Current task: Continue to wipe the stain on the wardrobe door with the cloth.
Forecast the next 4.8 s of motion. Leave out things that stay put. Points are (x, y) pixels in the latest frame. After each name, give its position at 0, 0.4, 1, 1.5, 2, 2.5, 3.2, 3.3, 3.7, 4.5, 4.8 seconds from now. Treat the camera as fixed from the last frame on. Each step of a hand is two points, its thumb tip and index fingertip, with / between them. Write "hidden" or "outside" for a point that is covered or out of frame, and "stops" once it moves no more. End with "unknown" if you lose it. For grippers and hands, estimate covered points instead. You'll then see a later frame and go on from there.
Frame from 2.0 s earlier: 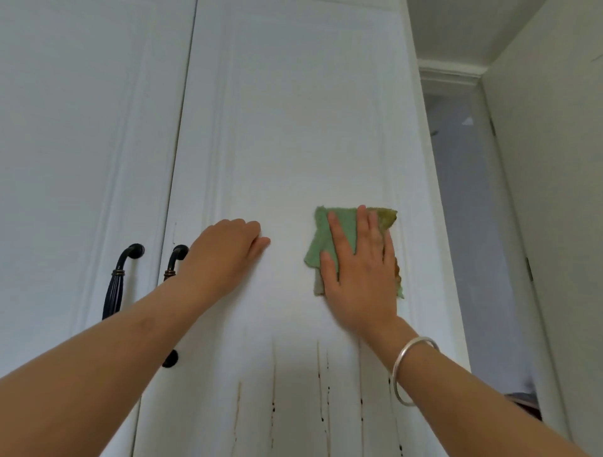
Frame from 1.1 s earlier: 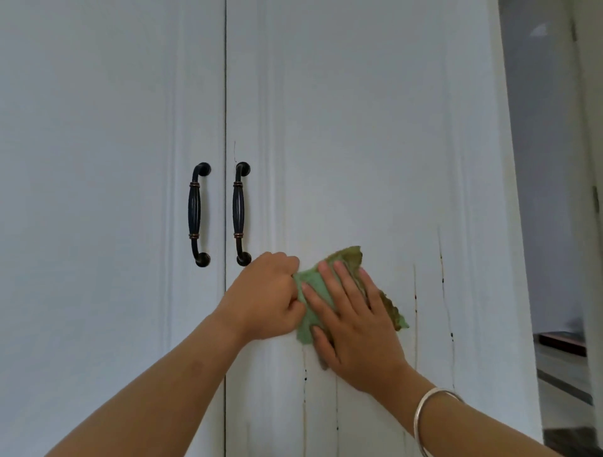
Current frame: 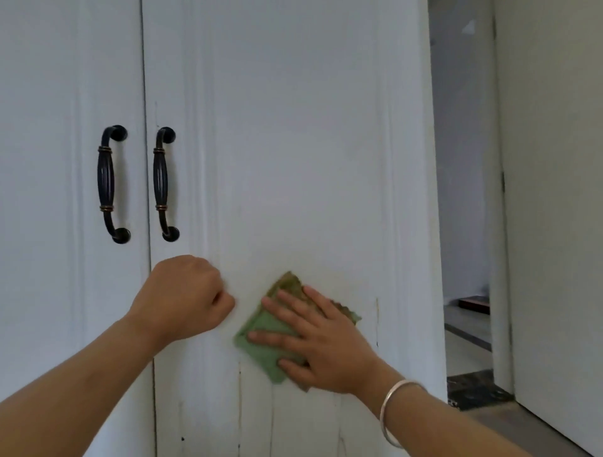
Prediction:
green cleaning cloth: (290, 327) (360, 302) (261, 347) outside outside (361, 373) (369, 436) outside outside outside outside
left hand: (223, 291)/(193, 306) (229, 321)/(197, 349) (195, 333)/(166, 349) (190, 338)/(164, 350) (193, 345)/(171, 365) (243, 381)/(214, 405) (225, 402)/(201, 430) (227, 401)/(206, 431) outside (197, 456)/outside outside
right hand: (280, 350)/(257, 322) (337, 297)/(356, 264) (237, 369)/(224, 330) outside outside (341, 379)/(367, 349) (353, 434)/(389, 418) outside outside outside outside

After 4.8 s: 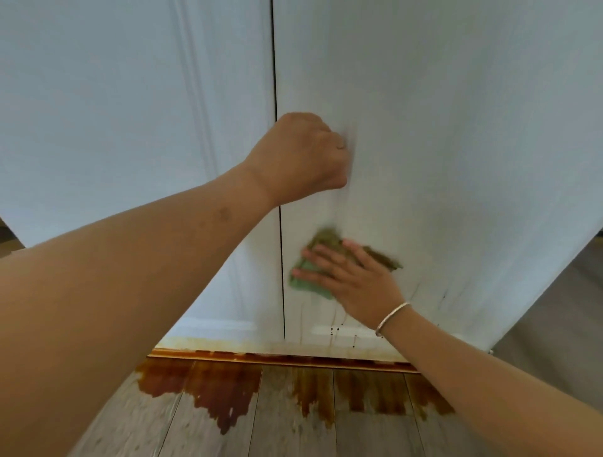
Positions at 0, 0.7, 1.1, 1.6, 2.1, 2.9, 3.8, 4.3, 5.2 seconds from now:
green cleaning cloth: (334, 264) (311, 312) (319, 334) (379, 329) (365, 285) (416, 317) (335, 315) (325, 320) (428, 344)
left hand: (307, 161)/(309, 173) (308, 255)/(300, 268) (309, 255)/(298, 268) (311, 257)/(299, 273) (316, 258)/(297, 273) (384, 248)/(365, 251) (350, 237)/(327, 237) (350, 240)/(328, 241) (362, 249)/(340, 252)
right hand: (337, 272)/(297, 261) (318, 327)/(282, 317) (335, 346)/(292, 346) (383, 354)/(349, 341) (346, 294)/(348, 267) (422, 329)/(432, 345) (359, 320)/(368, 337) (352, 318)/(365, 338) (416, 337)/(452, 344)

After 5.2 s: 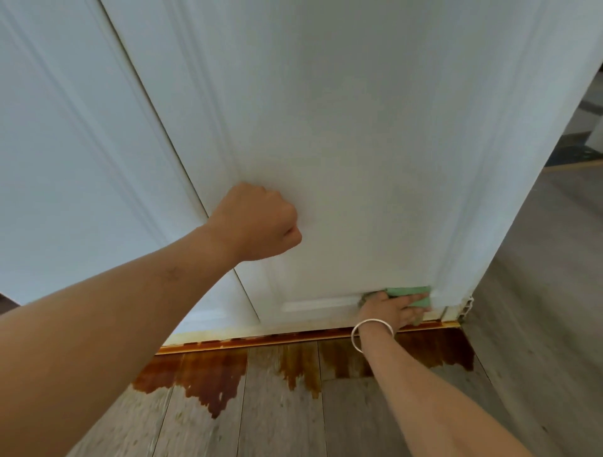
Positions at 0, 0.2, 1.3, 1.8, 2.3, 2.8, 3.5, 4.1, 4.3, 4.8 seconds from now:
green cleaning cloth: (399, 300) (392, 300) (282, 318) (360, 346) (418, 276) (303, 304) (377, 270) (318, 223) (326, 225) (288, 166)
left hand: (294, 215)/(268, 223) (327, 215)/(301, 220) (322, 218)/(301, 225) (318, 220)/(297, 229) (284, 205)/(258, 219) (251, 203)/(224, 221) (281, 196)/(258, 210) (284, 191)/(260, 200) (276, 175)/(248, 186) (198, 161)/(168, 146)
right hand: (387, 295)/(425, 296) (376, 304)/(401, 297) (282, 314)/(278, 315) (345, 326)/(351, 319) (409, 280)/(432, 271) (315, 295)/(312, 277) (385, 294)/(357, 247) (334, 224)/(299, 207) (344, 224)/(309, 209) (260, 172)/(254, 179)

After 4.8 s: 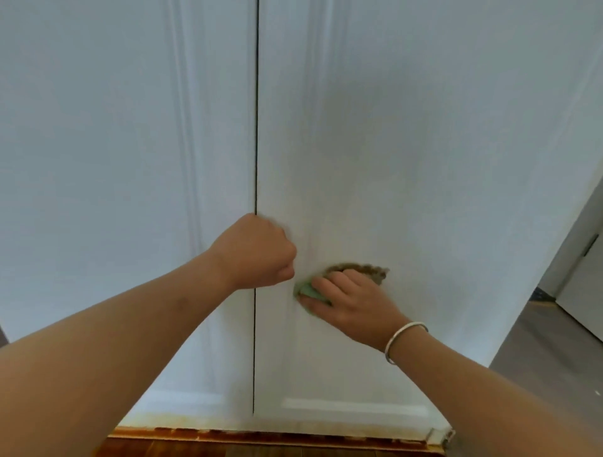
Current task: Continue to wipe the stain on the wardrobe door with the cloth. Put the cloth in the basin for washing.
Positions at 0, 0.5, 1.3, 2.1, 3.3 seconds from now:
green cleaning cloth: (335, 283) (359, 180) (280, 353) hidden hidden
left hand: (269, 265)/(263, 258) (278, 256)/(261, 256) (286, 283)/(270, 298) unknown
right hand: (315, 284)/(304, 285) (357, 183)/(338, 161) (278, 337)/(270, 311) unknown

